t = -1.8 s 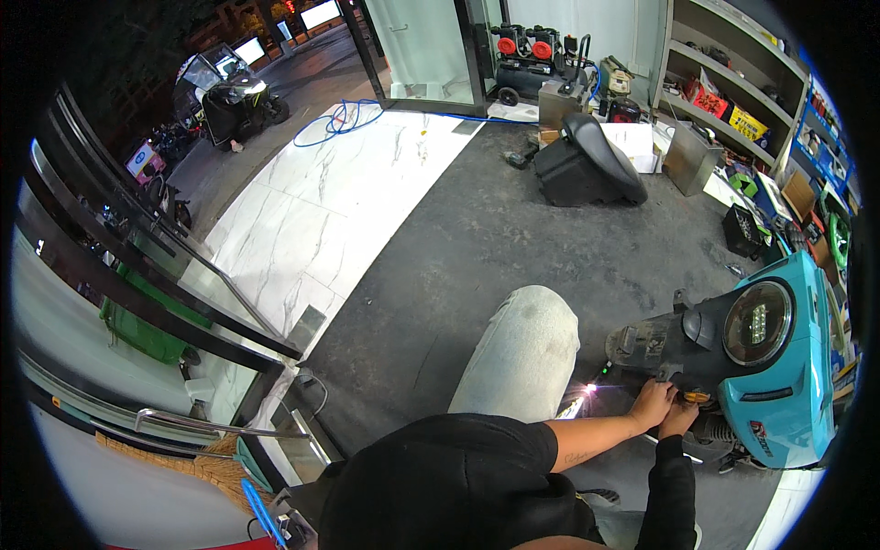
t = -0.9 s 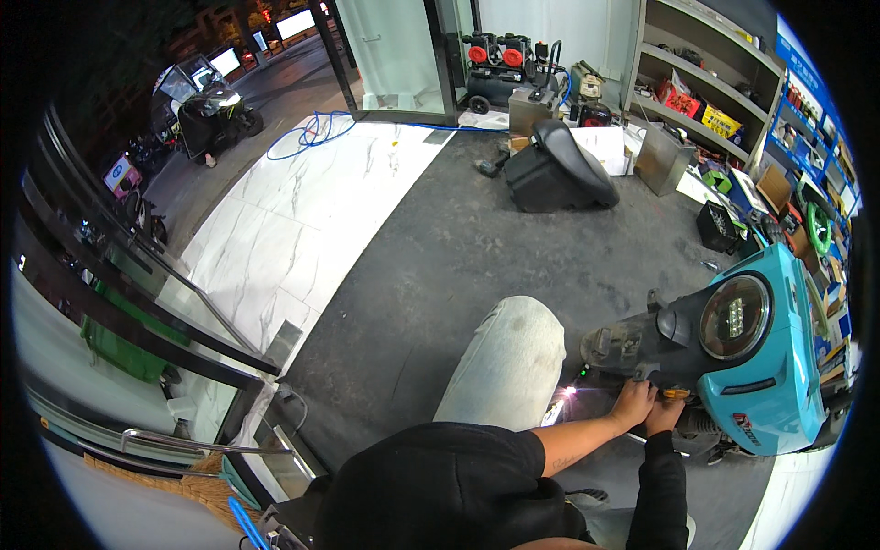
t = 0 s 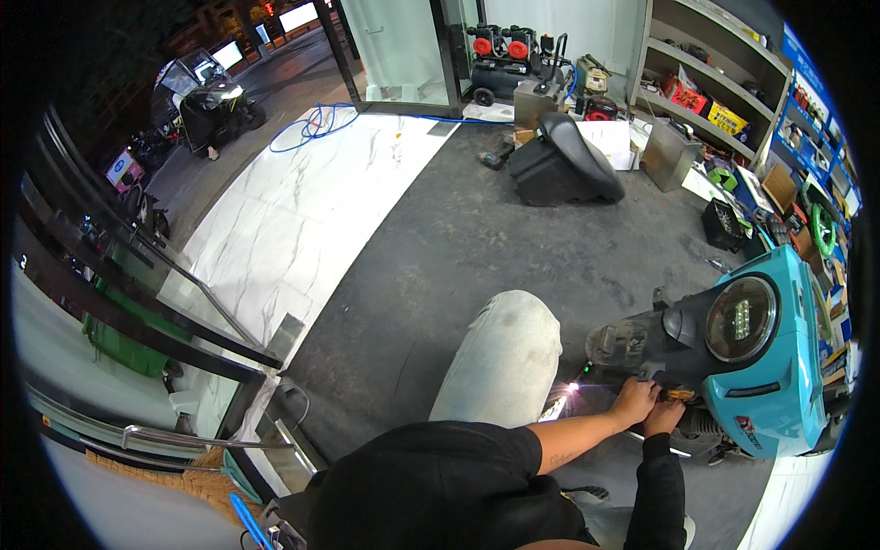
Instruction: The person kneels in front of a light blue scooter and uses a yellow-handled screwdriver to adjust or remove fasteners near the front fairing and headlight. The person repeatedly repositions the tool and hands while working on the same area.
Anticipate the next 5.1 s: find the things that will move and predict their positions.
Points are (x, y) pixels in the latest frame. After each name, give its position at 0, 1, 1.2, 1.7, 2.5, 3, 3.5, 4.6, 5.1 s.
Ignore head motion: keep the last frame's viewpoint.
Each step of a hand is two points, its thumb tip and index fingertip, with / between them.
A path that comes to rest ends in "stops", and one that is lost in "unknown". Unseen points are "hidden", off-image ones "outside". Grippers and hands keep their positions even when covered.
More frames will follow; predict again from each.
small thin screwdriver with dark handle: hidden hidden hidden hidden hidden hidden hidden (600, 396) (602, 433)
left hand: (656, 389)/(653, 389) (652, 389)/(640, 392) (653, 386)/(642, 388) (627, 401)/(625, 392) (626, 396)/(619, 388) (622, 396)/(617, 388) (624, 397)/(618, 388) (600, 414)/(601, 417) (605, 438)/(603, 440)
right hand: (655, 391)/(660, 390) (651, 396)/(654, 396) (650, 398)/(652, 398) (667, 373)/(657, 368) (677, 368)/(667, 361) (682, 370)/(673, 361) (673, 366)/(661, 360) (659, 350)/(637, 339) (668, 361)/(656, 349)

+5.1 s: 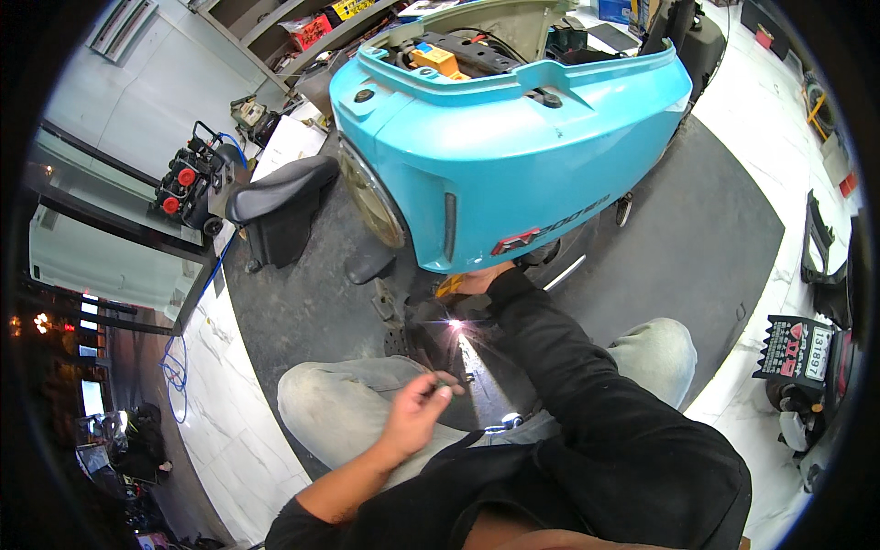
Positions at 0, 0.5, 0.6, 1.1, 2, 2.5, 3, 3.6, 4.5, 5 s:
small thin screwdriver with dark handle: (440, 384) (327, 248) (328, 233) (336, 221) (324, 238) (332, 237) (337, 233) (294, 237) (486, 275) hidden
left hand: (446, 386)/(453, 382) (337, 236)/(343, 239) (340, 226)/(344, 229) (347, 217)/(352, 219) (336, 232)/(340, 233) (344, 234)/(346, 233) (342, 230)/(343, 228) (306, 225)/(318, 231) (454, 296)/(459, 275) (436, 295)/(451, 271)
right hand: (450, 245)/(433, 251) (472, 237)/(455, 253) (480, 235)/(462, 247) (493, 232)/(477, 238) (485, 259)/(481, 245) (483, 263)/(481, 252) (508, 218)/(484, 235) (464, 242)/(448, 254) (495, 292)/(494, 275) (501, 258)/(491, 240)

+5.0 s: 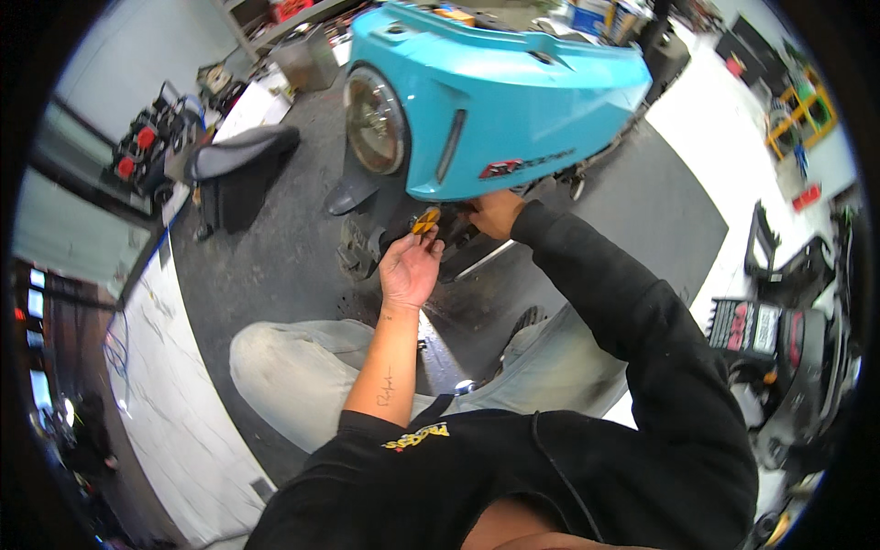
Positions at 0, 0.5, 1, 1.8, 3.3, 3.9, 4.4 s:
right hand: (466, 215)/(456, 199) (488, 221)/(474, 206) (472, 223)/(459, 204) (476, 216)/(467, 207) (462, 223)/(457, 213) (461, 229)/(462, 222) (464, 230)/(462, 222)

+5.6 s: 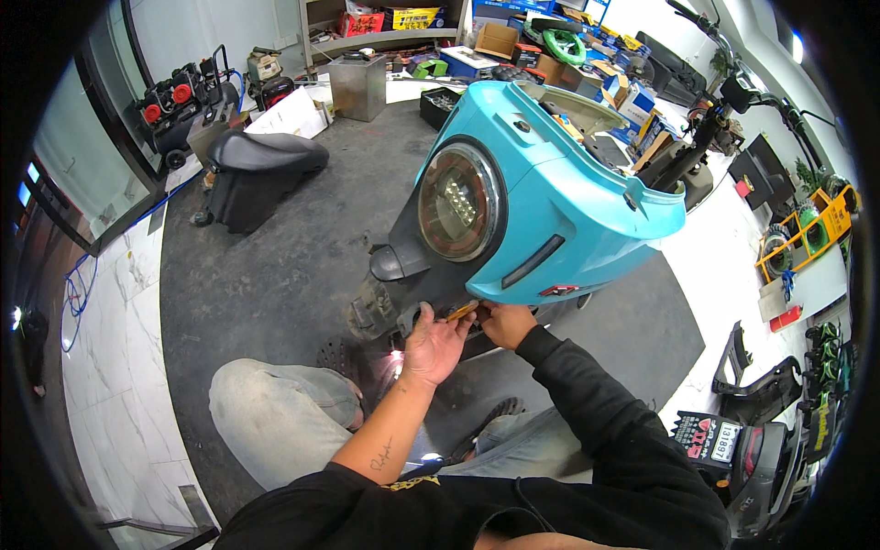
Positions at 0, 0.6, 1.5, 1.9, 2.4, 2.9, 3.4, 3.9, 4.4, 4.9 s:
left hand: (421, 305)/(455, 297) (421, 305)/(452, 297) (418, 305)/(451, 304) (419, 304)/(450, 297) (439, 298)/(467, 295) (439, 298)/(465, 294) (441, 296)/(461, 294) (439, 296)/(461, 295) (428, 303)/(459, 301) (426, 303)/(460, 300)
right hand: (480, 314)/(477, 304) (483, 314)/(479, 303) (482, 314)/(474, 303) (477, 313)/(473, 301) (493, 303)/(490, 298) (507, 295)/(504, 284) (508, 296)/(504, 281) (499, 303)/(497, 292) (492, 311)/(487, 296) (492, 308)/(488, 292)

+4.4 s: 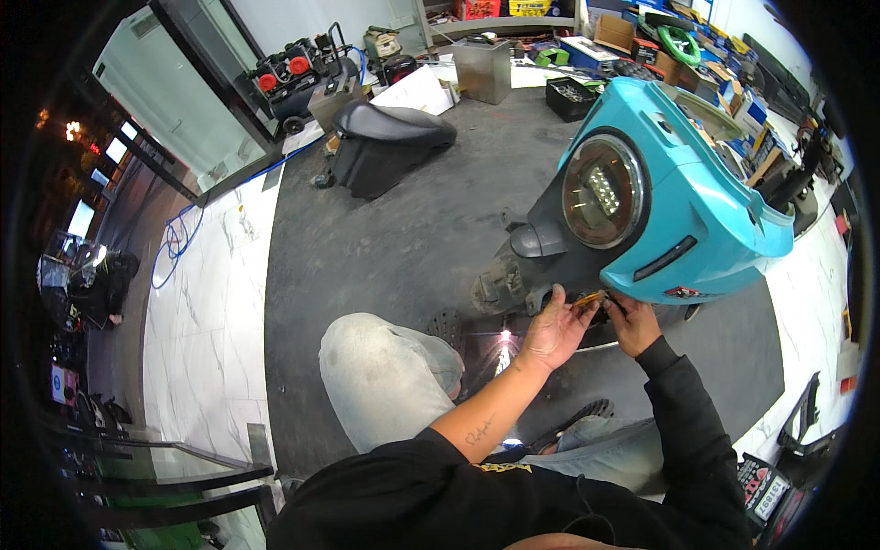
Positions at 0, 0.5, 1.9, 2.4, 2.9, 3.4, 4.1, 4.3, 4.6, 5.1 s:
right hand: (611, 305)/(608, 290) (610, 302)/(609, 286) (600, 304)/(597, 292) (589, 305)/(584, 300) (583, 304)/(583, 284) (578, 310)/(577, 299) (579, 306)/(586, 292) (579, 304)/(584, 292) (581, 308)/(589, 300) (578, 305)/(583, 290)

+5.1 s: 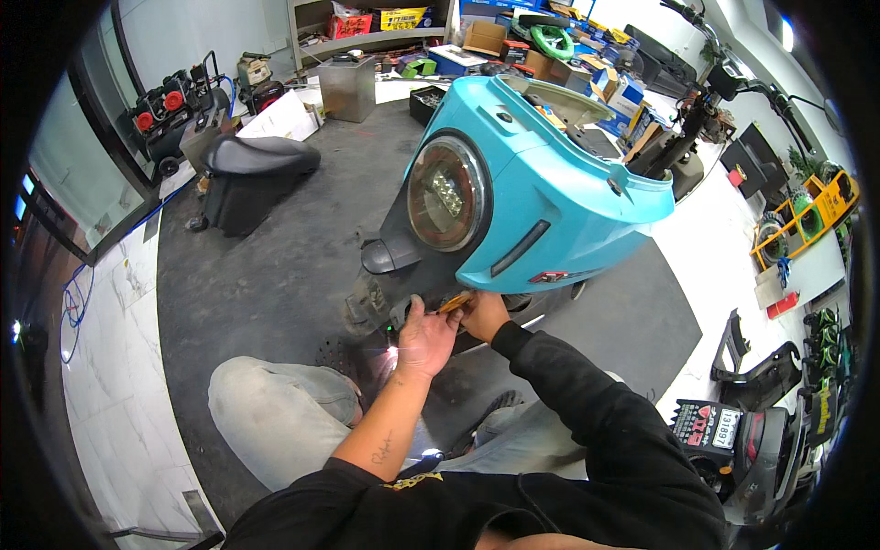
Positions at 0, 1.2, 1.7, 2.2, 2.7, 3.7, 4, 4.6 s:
left hand: (413, 298)/(443, 288) (423, 318)/(427, 307) (432, 305)/(444, 302) (441, 305)/(456, 297) (436, 309)/(451, 302) (421, 307)/(434, 303) (423, 308)/(435, 308) (422, 308)/(437, 301)
right hand: (454, 308)/(456, 293) (454, 308)/(452, 299) (446, 308)/(450, 304) (451, 310)/(453, 302) (446, 312)/(452, 308) (436, 308)/(445, 311) (432, 308)/(440, 310) (436, 305)/(449, 298)

